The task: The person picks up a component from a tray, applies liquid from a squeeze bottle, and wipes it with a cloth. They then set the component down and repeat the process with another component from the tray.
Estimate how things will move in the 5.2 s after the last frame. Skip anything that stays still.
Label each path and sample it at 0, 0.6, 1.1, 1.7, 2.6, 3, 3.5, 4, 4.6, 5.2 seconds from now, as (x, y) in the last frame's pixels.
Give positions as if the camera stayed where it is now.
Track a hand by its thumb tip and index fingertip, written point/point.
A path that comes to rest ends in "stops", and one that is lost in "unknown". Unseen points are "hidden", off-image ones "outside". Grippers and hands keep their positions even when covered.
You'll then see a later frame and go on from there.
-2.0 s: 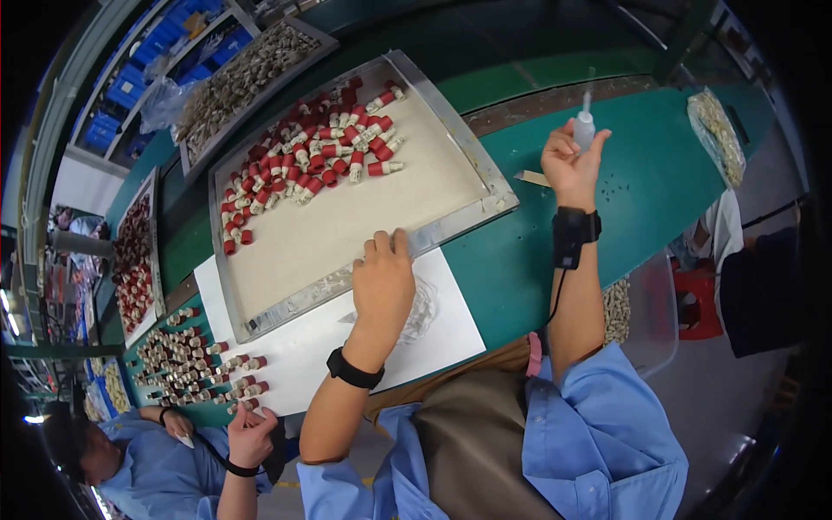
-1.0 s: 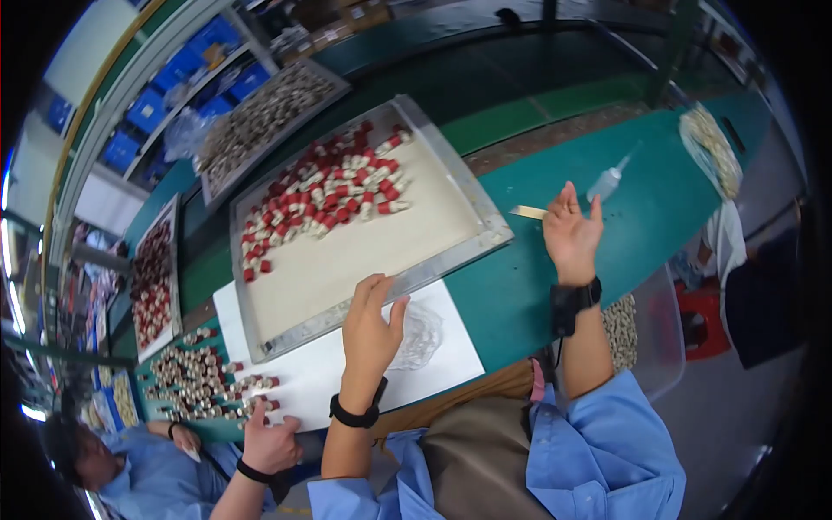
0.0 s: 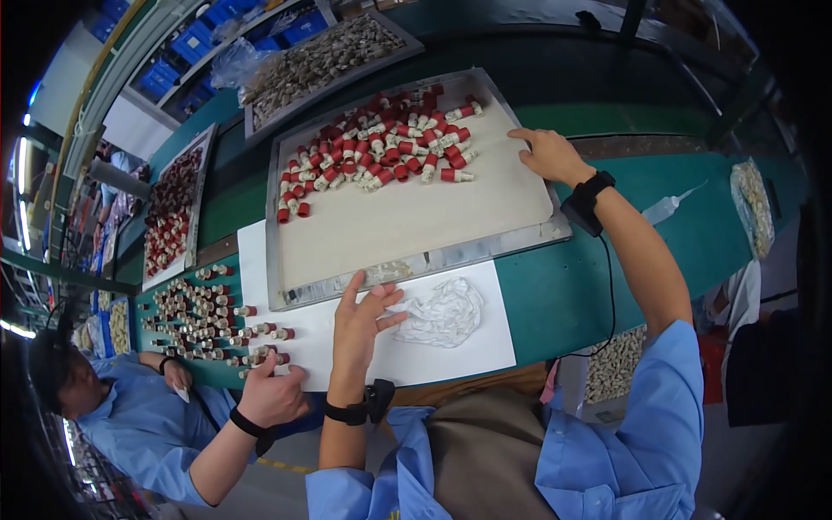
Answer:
metal tray of red-capped components: (406, 192) (400, 189) (407, 186) (408, 201) (405, 218) (423, 225) (401, 183) (408, 170) (401, 175) (413, 171)
left hand: (379, 289)/(365, 273) (347, 272)/(336, 263) (341, 259)/(323, 247) (360, 319)/(360, 302) (303, 275)/(308, 262) (270, 248)/(288, 237) (249, 276)/(286, 246) (340, 282)/(359, 259) (349, 339)/(322, 322) (359, 297)/(334, 283)
right hand: (530, 156)/(516, 138) (535, 186)/(531, 167) (526, 169)/(542, 129) (465, 91)/(472, 75) (491, 84)/(505, 95) (541, 146)/(539, 161) (526, 181)/(512, 185) (468, 209)/(454, 212) (482, 171)/(473, 166) (539, 185)/(553, 176)

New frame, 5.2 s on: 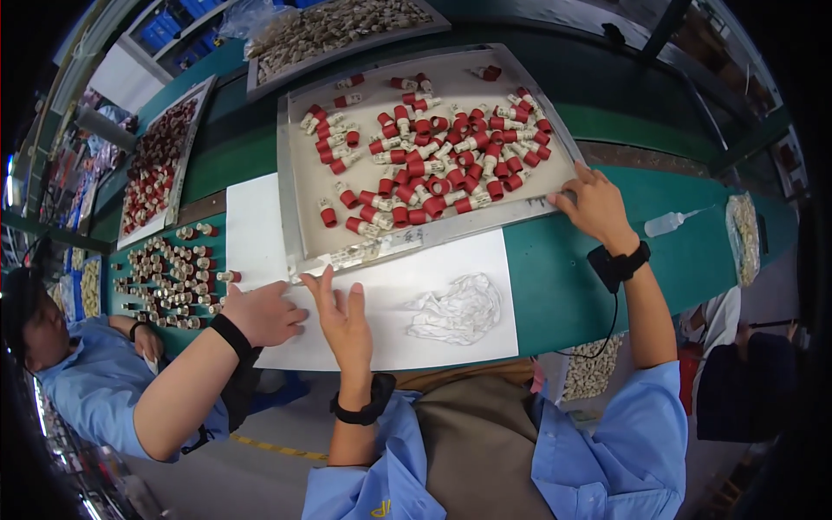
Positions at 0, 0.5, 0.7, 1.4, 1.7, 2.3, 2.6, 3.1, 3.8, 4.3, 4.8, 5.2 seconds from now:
metal tray of red-capped components: (422, 156) (424, 170) stops
translucent squeeze bottle: (663, 224) (663, 224) (663, 224) (673, 208) (665, 180) (577, 145) (585, 152) (580, 150) (565, 224) (556, 263) (603, 244) (573, 249)
white component with red cap: (326, 213) (326, 213) (326, 213) (326, 213) (326, 213) (326, 213) (326, 213) (346, 251) (374, 301) (441, 298) (432, 281) (382, 290)
left hand: (358, 288)/(330, 267) (402, 269)/(383, 244) (399, 269)/(381, 244) (399, 298)/(383, 278) (399, 299)/(382, 275) (366, 328)/(364, 326) (337, 242)/(334, 237) (316, 204)/(307, 197) (370, 317)/(364, 311) (434, 307)/(427, 298) (429, 296)/(423, 289) (385, 306)/(374, 298)
right hand: (559, 198)/(572, 191) (556, 245)/(572, 227) (571, 256)/(582, 236) (677, 214)/(651, 200) (670, 180)/(652, 165) (593, 144)/(568, 137) (597, 148)/(573, 140) (597, 148)/(578, 136) (557, 226)/(552, 199) (533, 270)/(544, 246) (619, 243)/(604, 212) (578, 266)/(564, 223)

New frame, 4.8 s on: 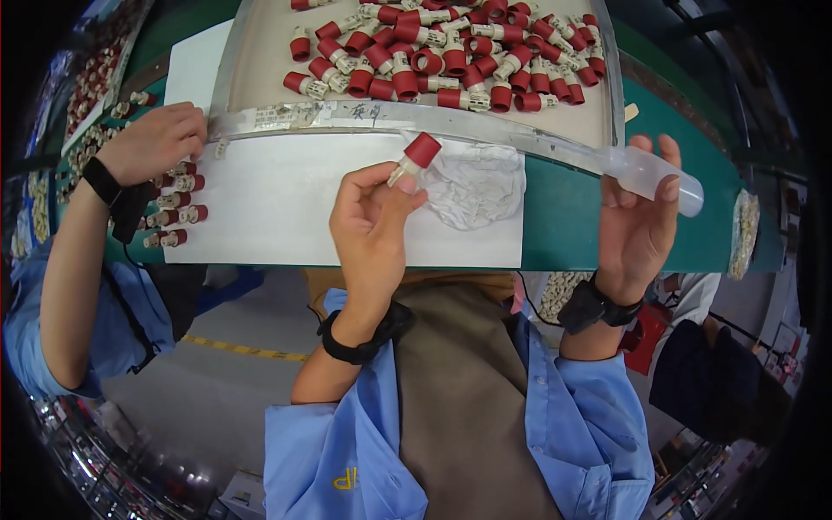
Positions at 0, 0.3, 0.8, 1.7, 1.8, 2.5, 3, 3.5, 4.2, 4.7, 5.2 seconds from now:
translucent squeeze bottle: (653, 179) (619, 170) (559, 70) (559, 142) (558, 142) (556, 143) (559, 145) (562, 149) (596, 87) (590, 73) (591, 71)
white component with red cap: (415, 159) (344, 162) (343, 152) (340, 132) (340, 133) (335, 129) (336, 126) (324, 131) (216, 195) (184, 114) (203, 61)
left hand: (407, 178)/(399, 169) (343, 186)/(329, 172) unknown
right hand: (677, 188)/(658, 143) (626, 194)/(610, 133) (565, 90)/(539, 35) (507, 184)/(546, 116) (506, 185)/(546, 117) (509, 185)/(547, 121) (507, 185)/(546, 122) (511, 193)/(548, 124) (622, 94)/(587, 56) (604, 71)/(570, 46) (593, 63)/(569, 43)

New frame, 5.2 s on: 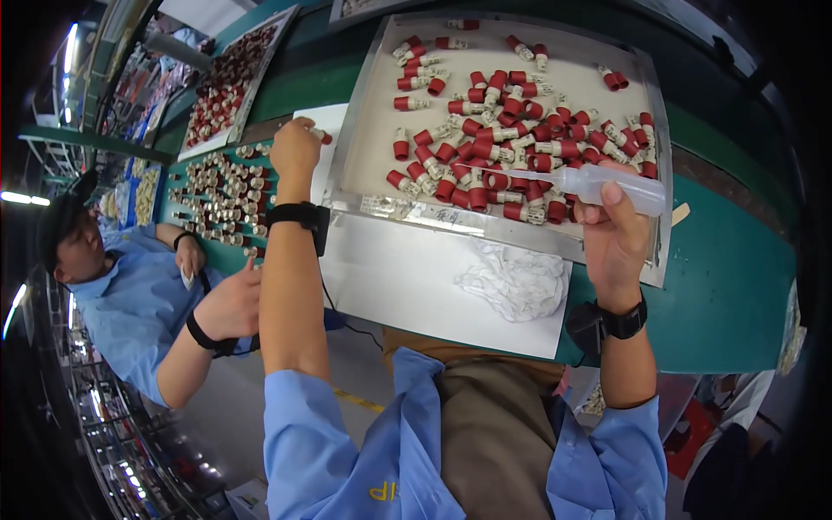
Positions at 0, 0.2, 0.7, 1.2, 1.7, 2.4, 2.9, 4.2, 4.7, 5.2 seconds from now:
translucent squeeze bottle: (615, 188) (624, 184) (639, 173) (634, 175) (617, 191) (578, 269) (570, 269) (590, 262) (610, 222) (630, 202)
white component with red cap: (400, 143) (400, 143) (388, 158) (374, 175) (359, 193) (419, 228) (416, 230) (372, 223) (300, 143) (299, 143)
left hand: (311, 133)/(308, 126) (313, 127)/(307, 118) (402, 139)/(395, 129) (371, 172)/(362, 162) (368, 216)/(353, 206) (413, 251)/(404, 244) (419, 254)/(398, 245) (345, 237)/(370, 230) (294, 139)/(292, 134) (401, 146)/(393, 129)
right hand: (613, 184)/(601, 161) (625, 176)/(613, 156) (646, 167)/(630, 152) (643, 166)/(626, 152) (624, 191)/(609, 166) (538, 294)/(572, 243) (529, 296)/(562, 246) (557, 287)/(579, 235) (597, 231)/(604, 190) (623, 209)/(625, 174)

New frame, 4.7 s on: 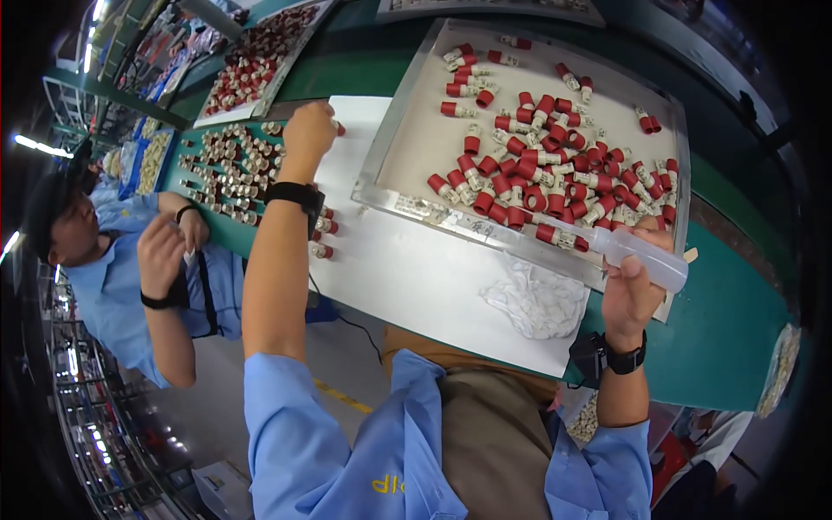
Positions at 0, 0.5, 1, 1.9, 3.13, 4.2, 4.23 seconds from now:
translucent squeeze bottle: (641, 257) (659, 242) (662, 240) (626, 297) (612, 302) (652, 273) (650, 271)
white component with red cap: (472, 139) (472, 139) (470, 166) (464, 230) (466, 233) (313, 107) (321, 110)
left hand: (329, 122)/(327, 117) (444, 149)/(438, 131) (477, 139)/(472, 135) (456, 251)/(446, 240) (451, 250)/(447, 238) (305, 113)/(301, 109) (317, 110)/(311, 106)
right hand: (631, 265)/(638, 228) (654, 247)/(656, 216) (665, 240)/(663, 215) (593, 320)/(622, 273) (570, 321)/(606, 277) (652, 284)/(660, 245) (645, 283)/(656, 244)

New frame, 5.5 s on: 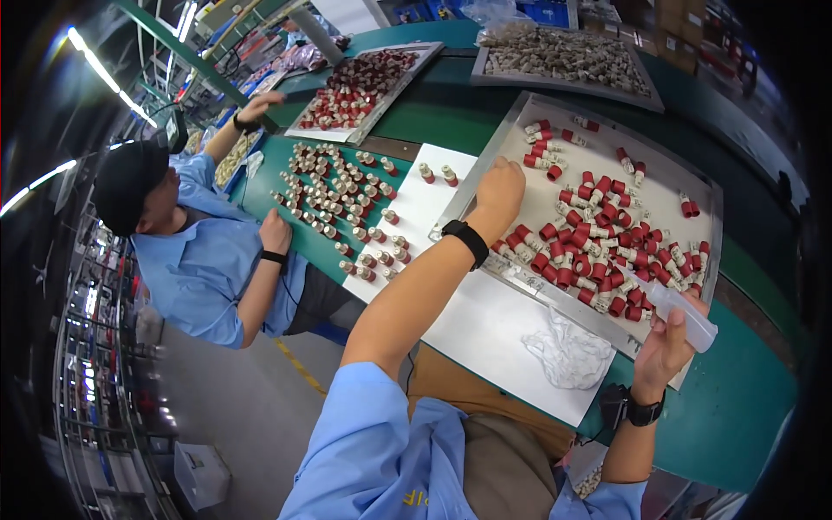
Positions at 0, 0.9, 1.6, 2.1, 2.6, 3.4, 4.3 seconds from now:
translucent squeeze bottle: (681, 318) (644, 350) (637, 348) (637, 350) (636, 347) (667, 324) (681, 318)
white component with red cap: hidden (527, 282) (528, 285) (531, 283) (519, 278) (414, 189) (417, 187)
left hand: (506, 189)/(507, 177) (515, 302)/(514, 288) (519, 308)/(508, 288) (510, 292)/(514, 288) (495, 281)/(515, 286) (409, 185)/(405, 178) (510, 231)/(510, 222)
right hand: (679, 313)/(685, 297) (620, 360)/(648, 329) (603, 358)/(637, 330) (606, 362)/(638, 332) (611, 359)/(639, 327) (661, 327)/(671, 301) (681, 315)/(684, 294)

